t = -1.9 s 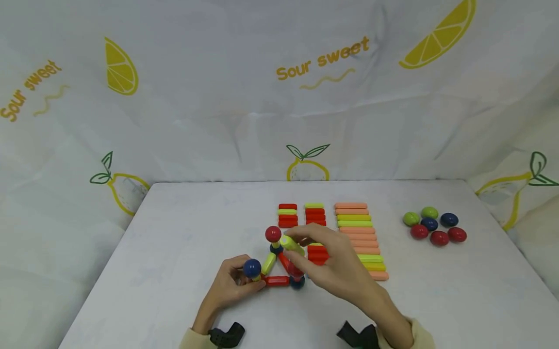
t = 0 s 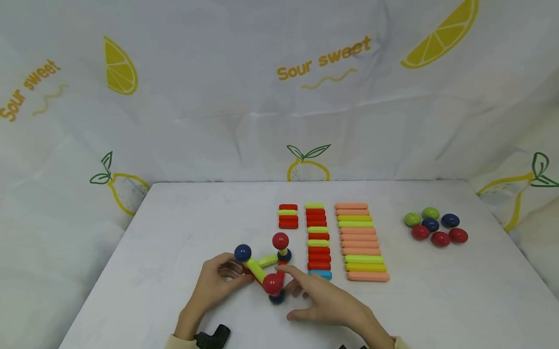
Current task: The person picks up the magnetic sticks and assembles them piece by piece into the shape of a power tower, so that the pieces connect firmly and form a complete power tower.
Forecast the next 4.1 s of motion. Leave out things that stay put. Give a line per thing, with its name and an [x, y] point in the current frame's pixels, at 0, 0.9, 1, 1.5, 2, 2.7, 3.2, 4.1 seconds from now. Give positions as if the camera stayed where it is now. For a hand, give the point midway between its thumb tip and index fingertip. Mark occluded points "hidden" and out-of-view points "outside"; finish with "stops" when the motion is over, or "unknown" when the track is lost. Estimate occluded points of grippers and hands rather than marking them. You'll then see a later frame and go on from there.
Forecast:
magnetic stick and ball tower: [268, 269] [261, 268] [262, 267] [262, 266] [259, 270] [257, 263] [260, 265] [258, 273]
long lime magnetic stick: [257, 269] [252, 264] [253, 262] [255, 260] [252, 266] [256, 254] [255, 257] [263, 263]
long peach magnetic stick: [369, 276] [355, 276] [353, 276] [346, 275] [257, 249] [258, 276] [259, 277] [246, 267]
right hand: [286, 296] [353, 287] [359, 286] [347, 279] [261, 253] [255, 280] [265, 271] [261, 316]

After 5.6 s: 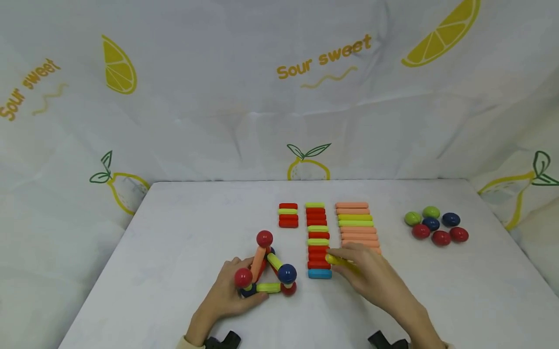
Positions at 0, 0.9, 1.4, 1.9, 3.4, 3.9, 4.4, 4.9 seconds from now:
long peach magnetic stick: [258, 264] [259, 258] [259, 257] [258, 260] [258, 259] [260, 254] [260, 256] [265, 250]
long yellow magnetic stick: [341, 262] [266, 281] [263, 281] [267, 282] [266, 282] [262, 285] [264, 285] [261, 275]
short red magnetic stick: [288, 224] [288, 224] [288, 224] [288, 224] [289, 218] [261, 272] [263, 276] [257, 265]
left hand: [271, 279] [272, 279] [271, 279] [271, 280] [271, 280] [272, 280] [272, 280] [260, 265]
right hand: [336, 265] [261, 285] [259, 285] [272, 254] [290, 224] [262, 278] [264, 281] [266, 282]

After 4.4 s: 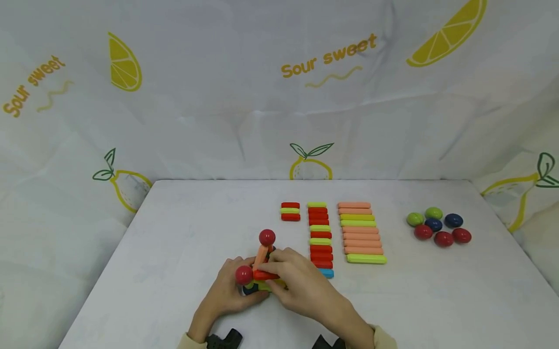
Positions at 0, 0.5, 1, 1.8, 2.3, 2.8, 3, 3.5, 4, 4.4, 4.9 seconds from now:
magnetic stick and ball tower: [261, 267] [264, 257] [263, 272] [261, 268] [269, 261] [269, 261] [268, 259] [262, 256] [259, 254] [261, 256] [270, 262]
long lime magnetic stick: hidden hidden [268, 286] [269, 277] [270, 273] [270, 273] [269, 271] [265, 271] [268, 273] [270, 275] [273, 278]
long peach magnetic stick: [262, 255] [267, 249] [272, 261] [278, 257] [281, 255] [281, 255] [279, 253] hidden hidden hidden [280, 255]
long yellow magnetic stick: [266, 284] [263, 274] [264, 271] [264, 268] [264, 255] [264, 256] [264, 254] hidden hidden hidden [265, 255]
short red magnetic stick: [266, 274] [260, 264] [252, 264] [255, 265] [260, 247] [260, 247] [259, 245] [259, 244] [259, 244] [260, 242] [259, 250]
short red magnetic stick: [291, 217] [291, 217] [291, 217] [291, 217] [289, 217] [287, 227] [291, 216] [271, 258] [263, 261] [269, 261] [270, 268]
left hand: [274, 279] [262, 264] [256, 271] [272, 283] [273, 277] [275, 276] stops
right hand: [267, 280] [268, 280] [259, 293] [261, 290] [295, 221] [290, 229] [289, 220] [267, 263] [267, 267] [267, 256] [291, 215]

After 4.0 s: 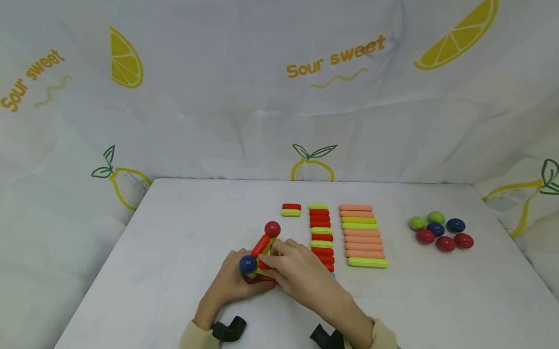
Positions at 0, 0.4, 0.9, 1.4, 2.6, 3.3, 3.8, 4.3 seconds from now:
magnetic stick and ball tower: [260, 256] [262, 258] [272, 264] [271, 267] [271, 267] [272, 266] stops
long lime magnetic stick: [269, 275] [271, 277] [274, 280] [276, 283] [276, 284] [275, 283] stops
short red magnetic stick: [260, 245] [261, 244] [260, 252] [258, 258] [261, 257] [259, 255] [262, 250] [262, 249]
short red magnetic stick: [266, 264] [271, 264] [272, 270] [273, 275] [274, 275] [273, 274] [272, 270] [272, 269]
short lime magnetic stick: [291, 212] [291, 212] [288, 213] [286, 224] [279, 251] [281, 253] [283, 250] [283, 249]
short red magnetic stick: [292, 207] [292, 207] [292, 207] [292, 207] [292, 207] [292, 207] [287, 209] [279, 204]
right hand: [269, 270] [269, 259] [292, 217] [289, 225] [280, 253] [286, 230] [292, 213] [283, 209]

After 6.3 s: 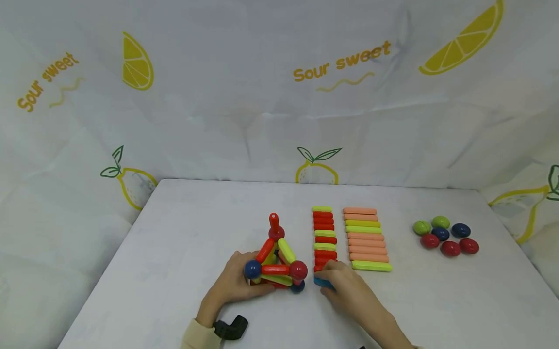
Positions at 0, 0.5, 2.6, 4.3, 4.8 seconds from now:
magnetic stick and ball tower: [276, 263] [276, 263] [279, 254] [280, 252] [276, 262]
short blue magnetic stick: [324, 282] [307, 253] [299, 261] stops
short red magnetic stick: [319, 269] [319, 269] [241, 262] hidden [247, 261]
right hand: [324, 289] [310, 257] [236, 265] [242, 271] [348, 229]

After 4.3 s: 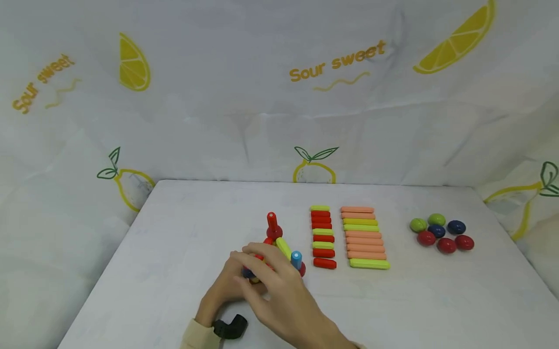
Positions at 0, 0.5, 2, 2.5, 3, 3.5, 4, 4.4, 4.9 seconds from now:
magnetic stick and ball tower: [278, 251] [274, 261] stops
red magnetic ball: [426, 238] [426, 238] [392, 220] [299, 248] stops
red magnetic ball: [446, 245] [446, 245] [446, 245] [446, 245] [446, 245] [452, 249] [457, 248] [442, 247] [326, 195]
right hand: [240, 270] [345, 227] [396, 224] [299, 254] [389, 222] [449, 247] [462, 250] [440, 243] [321, 202]

